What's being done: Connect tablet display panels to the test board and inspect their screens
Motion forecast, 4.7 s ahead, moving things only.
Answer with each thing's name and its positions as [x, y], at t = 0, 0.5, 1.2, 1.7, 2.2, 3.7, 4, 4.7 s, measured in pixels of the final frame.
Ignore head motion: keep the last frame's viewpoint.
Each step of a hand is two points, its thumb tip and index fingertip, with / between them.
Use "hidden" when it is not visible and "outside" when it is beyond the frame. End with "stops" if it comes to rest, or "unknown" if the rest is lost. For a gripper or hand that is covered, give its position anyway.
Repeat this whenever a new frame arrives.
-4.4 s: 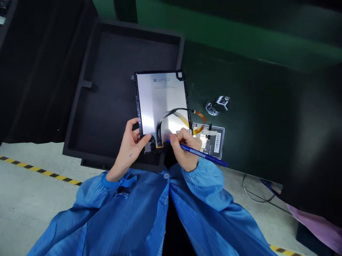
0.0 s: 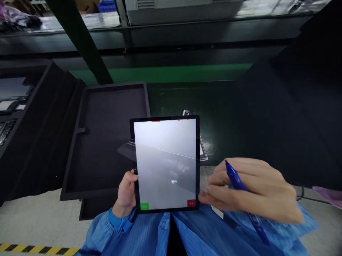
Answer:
tablet display panel: [166, 164] [171, 165] [169, 163] [158, 156] [169, 164] hidden [180, 163] [173, 159]
blue pen: [246, 201] [255, 212] [248, 212] [231, 165] [214, 119] [195, 112] [195, 111] [199, 110]
clear protective film: [171, 178] [177, 185] [175, 189] [165, 169] [153, 148] [118, 122] [124, 123] [123, 125]
left hand: [140, 175]/[141, 177] [141, 181]/[141, 181] [140, 179]/[141, 177] [135, 164]/[137, 164] [146, 172]/[147, 168] unknown
right hand: [199, 187]/[212, 194] [218, 208]/[245, 237] [213, 216]/[245, 236] unknown

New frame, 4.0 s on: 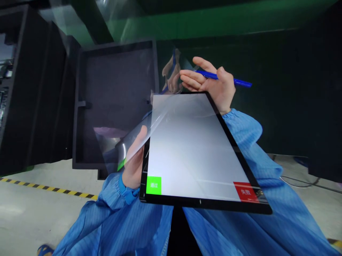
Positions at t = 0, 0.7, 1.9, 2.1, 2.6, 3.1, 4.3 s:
tablet display panel: [190, 146] [182, 140] [176, 136] [176, 136] [177, 134] [177, 134] [174, 141]
blue pen: [223, 78] [229, 76] [236, 80] [232, 80] [234, 81] [235, 83] [194, 156]
clear protective film: [126, 96] [123, 98] [134, 108] [144, 107] [161, 93] [163, 90] hidden
left hand: [145, 127]/[148, 119] [145, 134]/[145, 124] [148, 136]/[154, 135] [148, 137]/[155, 134] [147, 135]/[150, 136] [147, 135]/[150, 135] [150, 138]/[162, 133]
right hand: [217, 64]/[194, 63] [227, 60]/[202, 56] [226, 74]/[205, 57] [226, 75]/[204, 57] [227, 73]/[204, 57] [229, 73]/[206, 58] [180, 145]/[172, 143]

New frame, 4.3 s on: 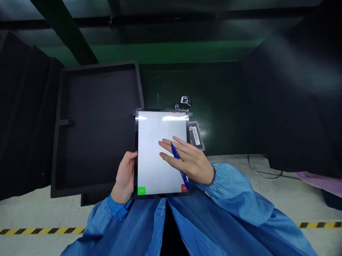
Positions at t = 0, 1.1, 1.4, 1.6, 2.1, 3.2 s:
tablet display panel: [162, 152] [139, 148] [136, 173] [141, 171] [139, 137] [142, 130]
blue pen: [180, 166] [200, 143] [195, 123] [195, 127] [194, 103] [179, 128]
orange and black flex cable: hidden hidden hidden hidden [173, 126] [165, 131]
left hand: [138, 152]/[150, 146] [117, 151]/[119, 151] [125, 149]/[122, 139] [124, 148]/[134, 141] [123, 129]/[132, 118] [154, 129]/[152, 134]
right hand: [167, 156]/[160, 155] [179, 132]/[175, 128] [173, 131]/[168, 132] [171, 129]/[165, 117] [171, 105]/[177, 96] [159, 130]/[169, 126]

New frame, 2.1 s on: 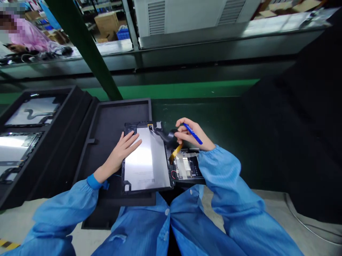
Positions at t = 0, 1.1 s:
blue pen: [192, 134] [179, 153]
orange and black flex cable: [175, 151] [167, 155]
left hand: [134, 150]/[142, 141] [158, 152]/[156, 157]
right hand: [173, 134]/[179, 127] [162, 153]/[171, 151]

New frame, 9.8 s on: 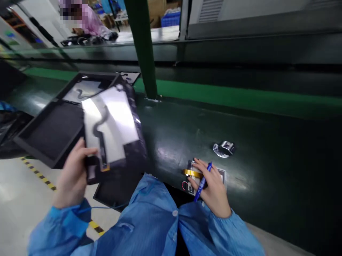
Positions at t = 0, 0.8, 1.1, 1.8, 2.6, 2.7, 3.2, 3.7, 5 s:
blue pen: [203, 183] [225, 190] [231, 194] [276, 212] [189, 183] [189, 184] [237, 164] [230, 165] [216, 184]
right hand: [190, 175]/[192, 164] [206, 183]/[210, 172] [210, 184]/[216, 172] [275, 192]/[269, 185] [171, 166]/[175, 175] [171, 166]/[175, 175] [231, 153]/[230, 139] [227, 153]/[225, 137] [191, 165]/[187, 169]

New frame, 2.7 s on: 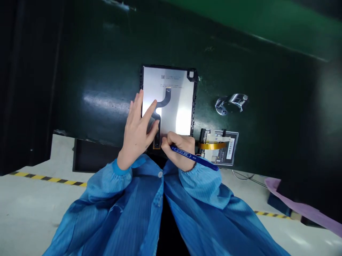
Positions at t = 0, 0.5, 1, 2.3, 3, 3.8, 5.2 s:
blue pen: [192, 157] [254, 124] [240, 125] [240, 160] [233, 167] [231, 170] [228, 170]
orange and black flex cable: [211, 146] [211, 146] [211, 146] [205, 141] [201, 144] [199, 147] [197, 151]
left hand: [157, 119]/[160, 100] [157, 120]/[161, 99] [157, 119]/[160, 99] [190, 165]/[193, 128] [182, 138]/[180, 142] [178, 140]/[177, 146] [187, 150]/[188, 155]
right hand: [165, 137]/[173, 149] [250, 110]/[257, 88] [236, 108]/[248, 84] [204, 138]/[196, 143] [197, 145]/[194, 153] [194, 146]/[193, 155] [192, 152]/[194, 160]

